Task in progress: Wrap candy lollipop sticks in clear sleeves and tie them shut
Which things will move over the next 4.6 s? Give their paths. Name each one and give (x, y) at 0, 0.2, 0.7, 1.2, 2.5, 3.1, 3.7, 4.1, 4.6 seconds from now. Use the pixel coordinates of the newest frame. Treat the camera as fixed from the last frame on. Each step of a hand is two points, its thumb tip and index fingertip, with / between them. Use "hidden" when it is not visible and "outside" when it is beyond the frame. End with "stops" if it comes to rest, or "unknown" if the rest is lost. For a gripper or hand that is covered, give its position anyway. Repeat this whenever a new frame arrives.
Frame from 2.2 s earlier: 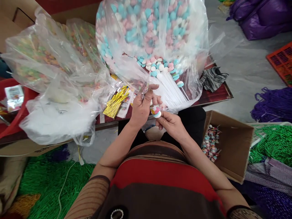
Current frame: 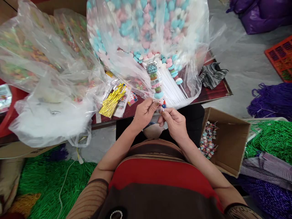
pastel candy skewer on white stick: (156, 86) (147, 94) (145, 92) (151, 92) (94, 95) (97, 93) (118, 85) (133, 90) (136, 84)
clear printed candy sleeve: (155, 84) (146, 93) (145, 92) (151, 92) (93, 93) (96, 92) (118, 84) (133, 89) (136, 83)
gold twist tie: hidden hidden hidden hidden hidden (120, 91) (123, 99) (130, 106) (135, 99)
left hand: (160, 102)/(159, 109) (164, 106)/(157, 114) (152, 94)/(159, 88) (162, 107)/(165, 112) (99, 100)/(107, 106) (103, 100)/(109, 105) (120, 96)/(123, 102) (130, 100)/(130, 113) (132, 94)/(137, 105)
right hand: (161, 111)/(160, 114) (164, 109)/(163, 107) (163, 115)/(157, 106) (172, 109)/(168, 108) (121, 95)/(118, 93) (125, 91)/(124, 91) (127, 98)/(127, 101) (129, 105)/(133, 103) (137, 100)/(137, 99)

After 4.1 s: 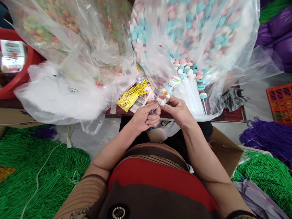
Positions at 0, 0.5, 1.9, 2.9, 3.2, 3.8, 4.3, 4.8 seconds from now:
pastel candy skewer on white stick: (168, 91) (172, 86) (199, 100) (224, 150) hidden hidden hidden hidden
clear printed candy sleeve: (169, 90) (173, 85) (199, 98) (224, 150) hidden hidden hidden hidden
gold twist tie: (158, 106) (165, 100) (194, 122) hidden hidden hidden hidden hidden
left hand: (160, 100)/(158, 113) (165, 94)/(164, 107) (206, 98)/(196, 105) (208, 134)/(200, 130) (189, 126)/(189, 124) (149, 94)/(146, 91) (146, 90)/(144, 91) (144, 87)/(143, 87)
right hand: (159, 105)/(160, 103) (166, 102)/(166, 102) (202, 115)/(195, 116) (232, 152)/(228, 149) (241, 138)/(240, 135) (188, 118)/(186, 114) (168, 108)/(163, 106) (156, 95)/(155, 94)

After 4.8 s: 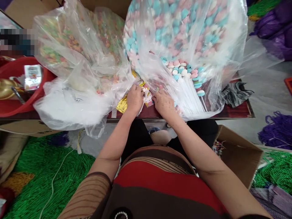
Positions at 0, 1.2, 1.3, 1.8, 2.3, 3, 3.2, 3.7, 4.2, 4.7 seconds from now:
pink, blue and white candy skewer: (198, 85) (198, 85) (198, 85) (198, 85) (198, 85) (198, 85) (198, 85) (198, 85) (204, 90) (189, 102)
clear printed candy sleeve: (146, 95) (166, 103) (167, 109) (170, 104) (170, 108) (171, 110) (171, 107) (161, 99) (166, 102) (176, 104)
left hand: (142, 92)/(141, 91) (164, 92)/(170, 100) (175, 103)/(176, 108) (175, 108)/(170, 94) (169, 106)/(168, 101) (170, 104)/(164, 114) (162, 97)/(159, 108) (158, 93)/(156, 107) (165, 102)/(162, 96) (187, 101)/(179, 86)
right hand: (153, 97)/(153, 97) (182, 105)/(179, 104) (182, 108)/(178, 104) (177, 110)/(177, 105) (185, 107)/(182, 110) (186, 107)/(183, 110) (206, 99)/(194, 109) (203, 98)/(200, 99) (216, 105)/(211, 104) (206, 116)/(202, 114)

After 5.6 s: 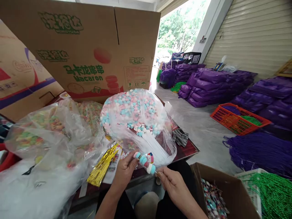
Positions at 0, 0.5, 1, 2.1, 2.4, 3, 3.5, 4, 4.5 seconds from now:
pink, blue and white candy skewer: (145, 162) (162, 152) hidden (168, 157) (162, 167) (163, 172) (156, 166) (154, 161) (143, 158)
clear printed candy sleeve: (138, 159) (134, 162) (138, 161) (134, 159) (137, 161) (140, 167) (141, 162) (139, 155) (135, 152)
left hand: (138, 158)/(138, 152) (120, 153)/(127, 157) (128, 156)/(130, 161) (129, 155)/(128, 166) (132, 156)/(131, 165) (135, 158)/(133, 166) (138, 159)/(134, 166) (119, 153)/(138, 149) (141, 152)/(145, 151)
right hand: (158, 173)/(158, 184) (170, 167)/(169, 164) unknown

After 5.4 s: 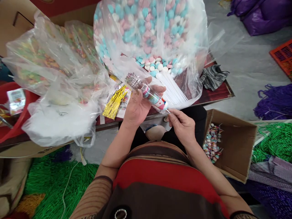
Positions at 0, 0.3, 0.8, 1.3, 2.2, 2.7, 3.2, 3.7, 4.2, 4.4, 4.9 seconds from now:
pink, blue and white candy skewer: (154, 99) (153, 99) (155, 95) (158, 87) (155, 87) (159, 81) (158, 82) (176, 100) (179, 100) stops
clear printed candy sleeve: (146, 92) (147, 92) (152, 90) (157, 86) (154, 85) (159, 80) (158, 81) (177, 99) (181, 99) (183, 101) (182, 101)
left hand: (141, 87)/(150, 83) (147, 86)/(154, 87) (163, 95)/(164, 95) (168, 105)/(164, 110) (168, 97)/(170, 85) (169, 98)/(170, 88) (165, 98)/(166, 103) (178, 113)/(171, 121) (175, 113)/(169, 119) (171, 113)/(168, 115) (166, 114)/(162, 111)
right hand: (168, 114)/(166, 111) (169, 113)/(166, 116) (166, 117)/(166, 120) (169, 113)/(165, 115) (168, 111)/(165, 116) (164, 111)/(160, 118) (160, 113)/(158, 121) (183, 98)/(174, 93) (189, 97)/(178, 89) (197, 93)/(183, 90) (181, 106)/(178, 90)

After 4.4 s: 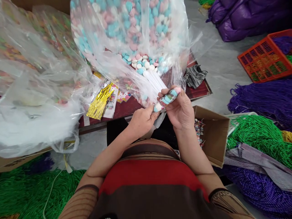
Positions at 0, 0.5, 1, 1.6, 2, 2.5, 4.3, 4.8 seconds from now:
pink, blue and white candy skewer: (167, 99) (166, 99) (165, 100) (166, 99) (154, 109) (89, 88) (99, 83) (129, 90)
clear printed candy sleeve: (168, 99) (167, 99) (168, 98) (167, 98) (155, 108) (88, 86) (98, 81) (130, 88)
gold twist tie: hidden hidden hidden hidden hidden hidden (104, 98) (122, 104)
left hand: (158, 111)/(155, 113) (154, 111)/(150, 109) (161, 112)/(158, 120) (161, 113)/(158, 113) (149, 125)/(153, 129) (92, 99)/(101, 104) (99, 93)/(106, 101) (122, 97)/(122, 113)
right hand: (180, 90)/(168, 87) (165, 103)/(163, 87) (158, 112)/(154, 96) (165, 98)/(168, 85) (157, 113)/(147, 93) (103, 89)/(101, 86) (103, 98)/(107, 100) (124, 104)/(120, 100)

